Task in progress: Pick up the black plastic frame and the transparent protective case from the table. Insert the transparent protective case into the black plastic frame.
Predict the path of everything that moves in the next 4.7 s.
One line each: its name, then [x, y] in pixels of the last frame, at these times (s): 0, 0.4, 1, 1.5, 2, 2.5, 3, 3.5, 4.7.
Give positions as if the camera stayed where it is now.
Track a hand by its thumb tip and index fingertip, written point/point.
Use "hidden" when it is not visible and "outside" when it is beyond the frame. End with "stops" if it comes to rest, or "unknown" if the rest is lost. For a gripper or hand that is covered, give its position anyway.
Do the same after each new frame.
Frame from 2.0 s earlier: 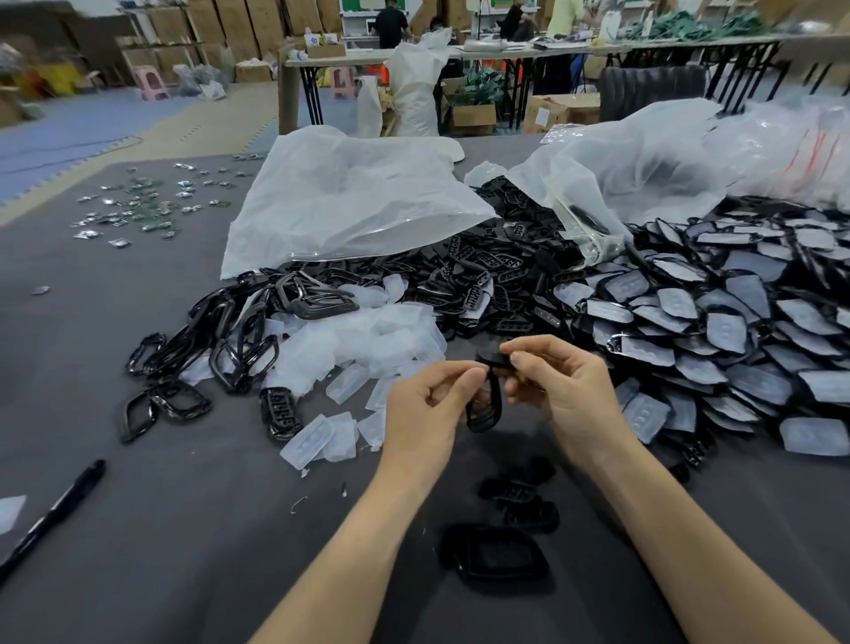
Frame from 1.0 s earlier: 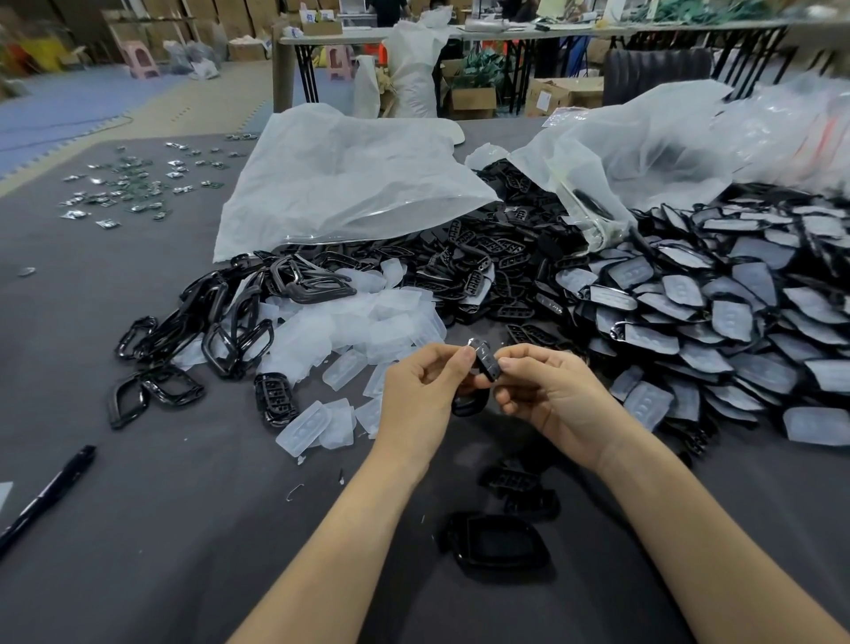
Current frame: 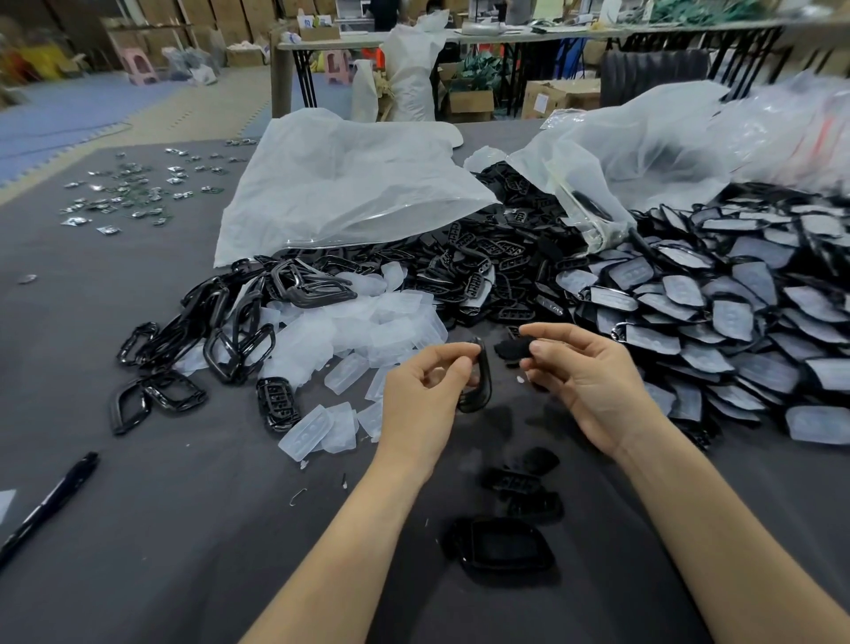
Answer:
black plastic frame: [475, 378] [489, 359] [496, 362] [496, 365] [502, 368] [498, 366] [492, 365] [493, 358] [496, 370]
black button insert: [513, 349] [509, 357] [501, 359] [500, 362] [502, 366] [498, 364] [494, 364] [494, 357] [496, 371]
left hand: [466, 360]/[481, 350] [497, 383]/[491, 333] [496, 380]/[497, 338] [497, 385]/[505, 338] [484, 370]/[501, 354] [478, 364]/[492, 354] [485, 372]/[493, 359] [486, 366]/[494, 354] [480, 372]/[495, 358]
right hand: [527, 348]/[519, 335] [517, 352]/[522, 335] [519, 343]/[517, 339] [508, 356]/[520, 341] [506, 355]/[511, 343] [510, 353]/[503, 339] [503, 360]/[505, 349] [511, 357]/[506, 341] [503, 366]/[511, 362]

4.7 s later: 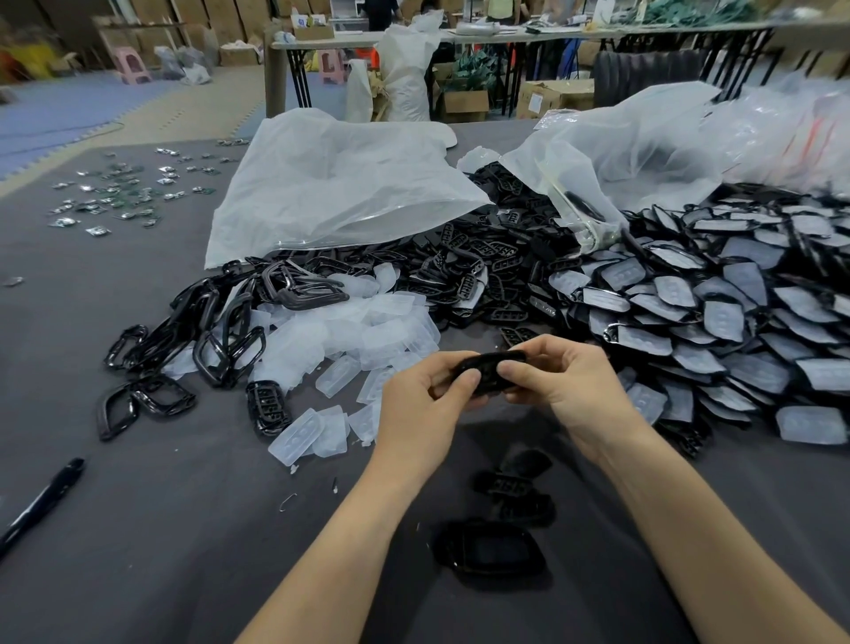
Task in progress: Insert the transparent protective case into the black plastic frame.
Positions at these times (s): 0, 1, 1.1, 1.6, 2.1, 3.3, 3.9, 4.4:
black plastic frame: [489, 372] [493, 372] [492, 373] [488, 376] [494, 399] [472, 382] [462, 375] [462, 371]
black button insert: [489, 373] [493, 375] [492, 376] [488, 377] [494, 399] [475, 381] [465, 374] [465, 370]
transparent protective case: hidden hidden hidden hidden hidden [563, 329] [554, 333] [534, 367]
left hand: [473, 374]/[488, 360] [488, 386]/[498, 363] [488, 386]/[498, 366] [481, 386]/[490, 374] [489, 396]/[502, 388] [471, 385]/[497, 366] [456, 381]/[481, 349] [461, 377]/[483, 345]
right hand: [496, 368]/[503, 363] [498, 372]/[510, 357] [496, 373]/[509, 359] [492, 373]/[498, 360] [449, 324]/[450, 326] [554, 326]/[550, 326] [528, 350]/[541, 340] [517, 349]/[539, 343]

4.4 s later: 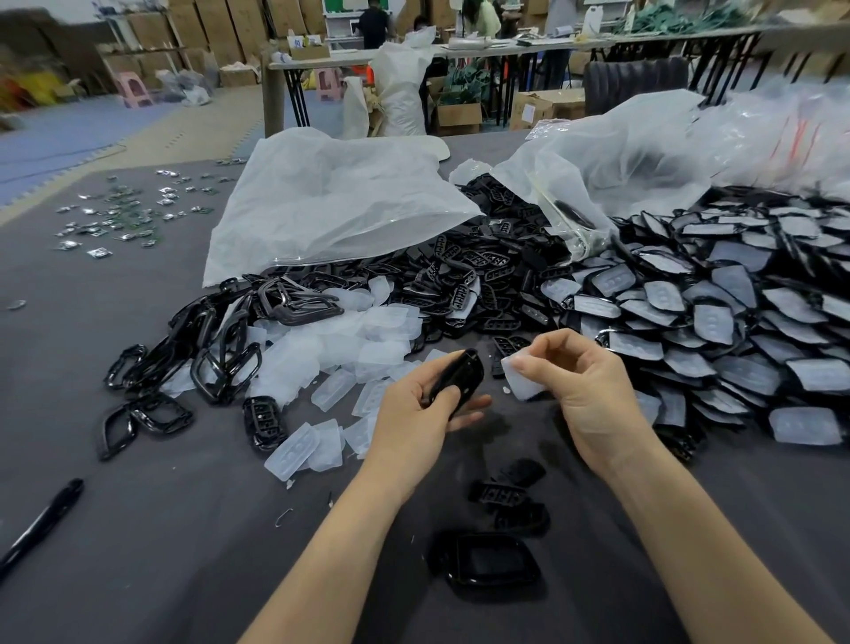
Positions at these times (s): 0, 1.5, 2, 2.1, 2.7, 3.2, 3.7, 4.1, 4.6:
black plastic frame: [454, 381] [484, 390] [491, 396] [483, 401] [483, 401] [484, 392] stops
transparent protective case: [523, 376] [479, 393] [489, 395] [483, 399] [482, 403] [485, 394] [485, 393] [479, 396] [478, 393]
left hand: [454, 388]/[474, 355] [485, 396]/[489, 361] [481, 410]/[498, 365] [474, 388]/[494, 365] [465, 382]/[487, 370] [483, 387]/[493, 368] [471, 378]/[493, 369] [466, 370]/[491, 376] [484, 399]/[493, 373]
right hand: [506, 358]/[528, 352] [489, 374]/[501, 375] [496, 375]/[495, 359] [494, 377]/[494, 363] [491, 386]/[487, 372] [495, 374]/[492, 367] [494, 369]/[492, 366] [490, 372]/[489, 381] [484, 373]/[490, 376]

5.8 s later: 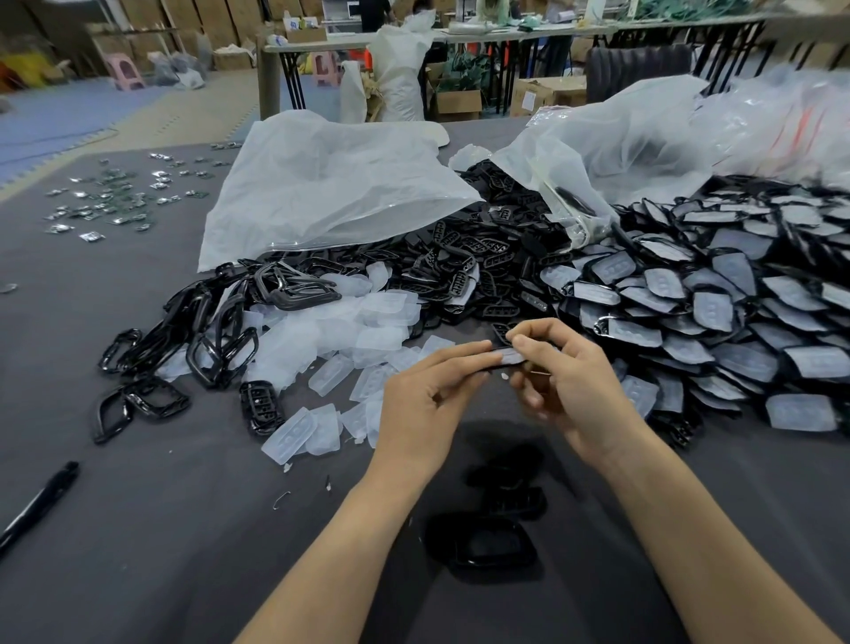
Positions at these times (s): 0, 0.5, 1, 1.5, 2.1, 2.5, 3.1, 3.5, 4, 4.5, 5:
black plastic frame: [502, 360] [501, 355] [502, 351] [504, 354] [507, 352] [505, 355] [504, 356] [502, 355] [487, 367] [487, 369] [494, 368]
transparent protective case: [506, 357] [501, 353] [502, 349] [504, 354] [508, 350] [502, 354] [503, 356] [501, 355] [486, 365] [487, 369] [494, 367]
left hand: [481, 374]/[497, 347] [480, 371]/[493, 352] [477, 367]/[488, 348] [480, 372]/[492, 351] [484, 368]/[496, 348] [483, 374]/[497, 358] [489, 374]/[497, 366] [484, 376]/[495, 365] [493, 382]/[489, 334] [484, 383]/[497, 353] [485, 372]/[494, 350]
right hand: [511, 339]/[510, 341] [518, 361]/[502, 339] [523, 356]/[496, 334] [524, 360]/[500, 337] [526, 333]/[504, 334] [512, 346]/[499, 338] [511, 343]/[498, 337] [510, 343]/[500, 333] [501, 350]/[486, 341] [498, 355]/[489, 340] [510, 344]/[505, 353]

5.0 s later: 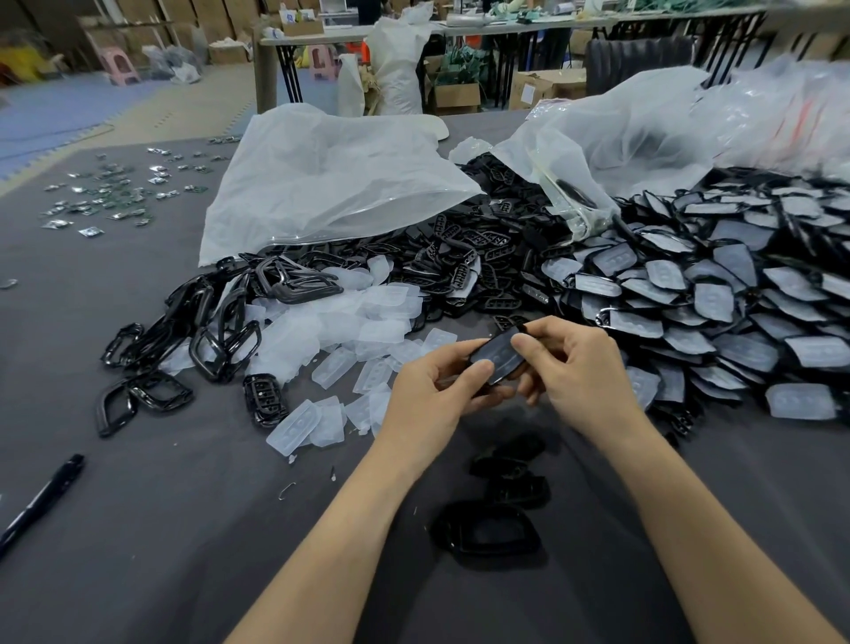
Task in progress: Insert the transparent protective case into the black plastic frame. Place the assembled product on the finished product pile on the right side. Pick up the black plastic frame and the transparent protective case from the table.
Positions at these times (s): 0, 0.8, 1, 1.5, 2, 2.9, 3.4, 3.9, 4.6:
black plastic frame: [497, 360] [490, 367] [502, 354] [740, 239] hidden hidden hidden hidden hidden
transparent protective case: [497, 359] [490, 366] [502, 353] [740, 235] hidden hidden hidden hidden hidden
black plastic frame: [305, 285] [305, 285] [305, 285] [305, 285] [305, 285] [290, 288] [295, 279] [440, 253] [458, 319]
left hand: [488, 364]/[496, 342] [475, 358]/[490, 352] [460, 348]/[478, 337] [429, 371]/[428, 344] [430, 363]/[438, 347] [396, 378]/[411, 376] unknown
right hand: [512, 336]/[508, 345] [501, 342]/[495, 339] [525, 334]/[521, 332] [705, 261]/[694, 263] [487, 320]/[501, 305] [317, 297]/[318, 292] [280, 303]/[298, 286] [426, 246]/[415, 272] [519, 324]/[536, 316]

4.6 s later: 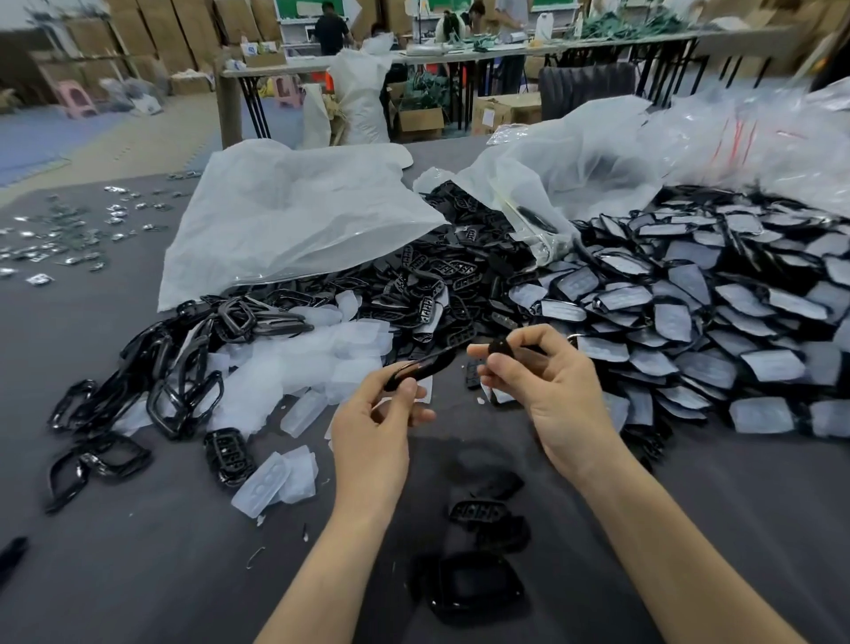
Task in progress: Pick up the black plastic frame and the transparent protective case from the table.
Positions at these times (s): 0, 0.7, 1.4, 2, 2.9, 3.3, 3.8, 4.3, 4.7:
black plastic frame: [425, 367] [426, 372] [441, 385] [452, 397] [452, 400] [454, 411] [322, 363] [359, 370] [370, 365]
black button insert: [501, 351] [473, 363] [481, 353] [457, 384] [454, 398] [456, 409] [323, 360] [358, 367] [368, 363]
transparent protective case: [424, 389] [424, 389] [424, 389] [424, 389] [424, 389] [424, 389] [424, 389] [423, 388] [442, 366]
left hand: [407, 378]/[421, 367] [410, 381]/[428, 369] [425, 385]/[447, 386] [424, 376]/[459, 395] [437, 388]/[452, 393] [444, 404]/[458, 400] [314, 369]/[316, 359] [349, 373]/[354, 343] [361, 367]/[362, 347]
right hand: [489, 359]/[505, 352] [480, 369]/[490, 356] [477, 363]/[490, 356] [452, 399]/[463, 390] [458, 394]/[461, 387] [457, 404]/[460, 398] [440, 405]/[416, 382] [412, 397]/[417, 372] [455, 372]/[454, 372]

